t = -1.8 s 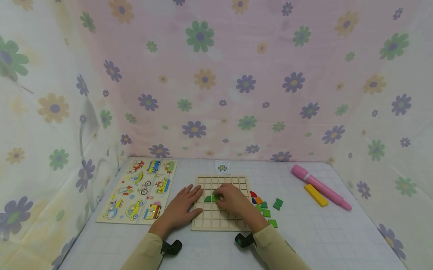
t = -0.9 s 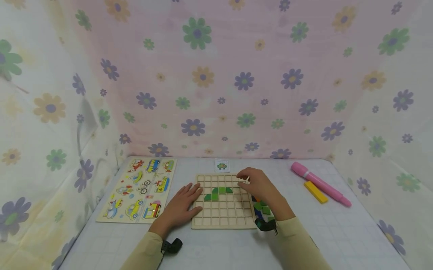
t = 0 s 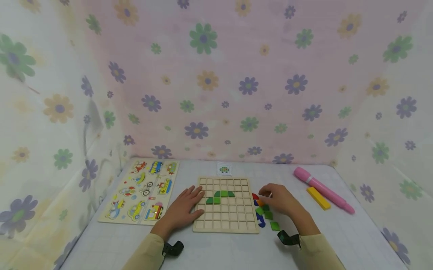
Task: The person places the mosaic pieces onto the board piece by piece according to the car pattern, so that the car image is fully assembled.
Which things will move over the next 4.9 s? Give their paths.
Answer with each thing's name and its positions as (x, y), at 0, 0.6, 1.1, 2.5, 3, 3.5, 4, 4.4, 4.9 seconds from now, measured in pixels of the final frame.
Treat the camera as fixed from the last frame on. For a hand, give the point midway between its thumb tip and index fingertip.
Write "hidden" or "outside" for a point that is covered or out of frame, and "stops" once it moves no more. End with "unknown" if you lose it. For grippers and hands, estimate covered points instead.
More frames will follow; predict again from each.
orange square tile: (261, 202) (261, 202) (261, 201) (256, 196) (243, 190) (237, 190) (231, 193) (228, 196) (224, 199)
right hand: (264, 199) (265, 205) (264, 203) (259, 198) (245, 192) (238, 192) (233, 195) (229, 199) (226, 202)

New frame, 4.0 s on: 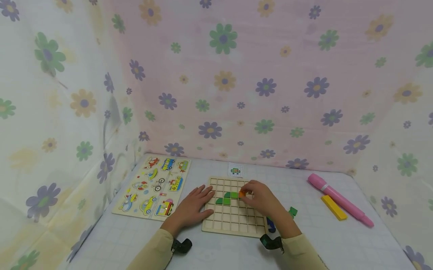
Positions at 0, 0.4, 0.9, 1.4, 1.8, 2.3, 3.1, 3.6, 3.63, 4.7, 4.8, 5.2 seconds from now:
orange square tile: (242, 195) (238, 198) (234, 201) stops
red quarter-circle tile: (267, 200) (267, 200) (267, 200) (267, 200) (267, 200) (267, 199) (266, 198) (270, 198) (270, 198) (254, 197) (250, 199) (244, 202)
right hand: (244, 197) (239, 201) (236, 203) (238, 204) (238, 205) (253, 194) (268, 201) (271, 202) (271, 202) (258, 199) (254, 201) (247, 204)

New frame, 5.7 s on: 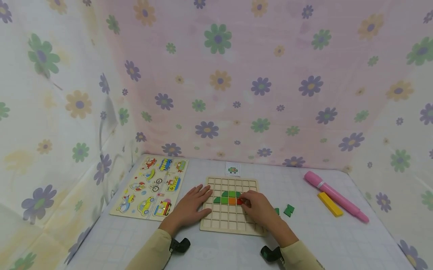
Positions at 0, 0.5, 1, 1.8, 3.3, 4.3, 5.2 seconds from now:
dark green quarter-circle tile: (277, 211) (277, 211) (277, 211) (277, 211) (272, 195) (252, 195) (247, 201)
right hand: (244, 205) (257, 196) (268, 199) (273, 207) (274, 198) (255, 198) (249, 203)

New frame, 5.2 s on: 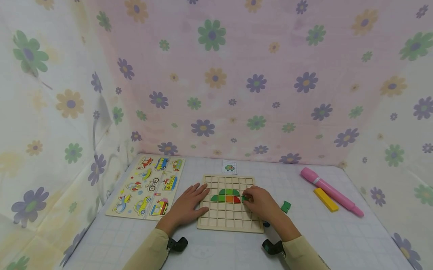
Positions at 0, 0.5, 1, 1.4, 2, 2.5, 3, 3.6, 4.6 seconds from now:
dark green quarter-circle tile: (287, 205) (287, 205) (287, 205) (287, 205) (287, 205) (287, 204) (287, 201) (278, 195) (246, 197)
right hand: (247, 201) (248, 200) (260, 192) (269, 194) (286, 200) (291, 206) (291, 204) (281, 198) (250, 199)

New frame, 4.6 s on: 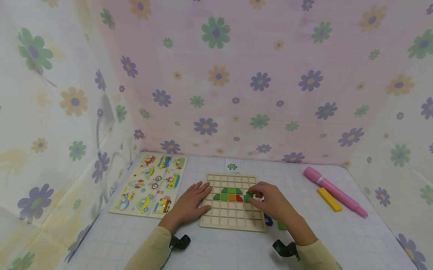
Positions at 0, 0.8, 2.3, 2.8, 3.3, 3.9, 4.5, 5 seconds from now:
dark green quarter-circle tile: (249, 196) (230, 196) (217, 202) stops
right hand: (252, 198) (232, 200) (218, 205) (219, 205) (224, 203) (248, 196) (267, 197) (278, 206)

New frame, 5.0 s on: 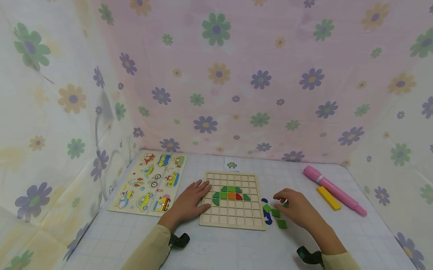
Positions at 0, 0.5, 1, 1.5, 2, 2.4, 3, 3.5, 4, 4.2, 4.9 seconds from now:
light green square tile: (276, 213) (276, 212) (276, 211) (271, 203) (260, 199) (251, 197) (240, 195) (231, 196) (225, 200) stops
right hand: (278, 205) (279, 214) (279, 215) (274, 207) (263, 203) (253, 201) (242, 200) (233, 200) (227, 203) stops

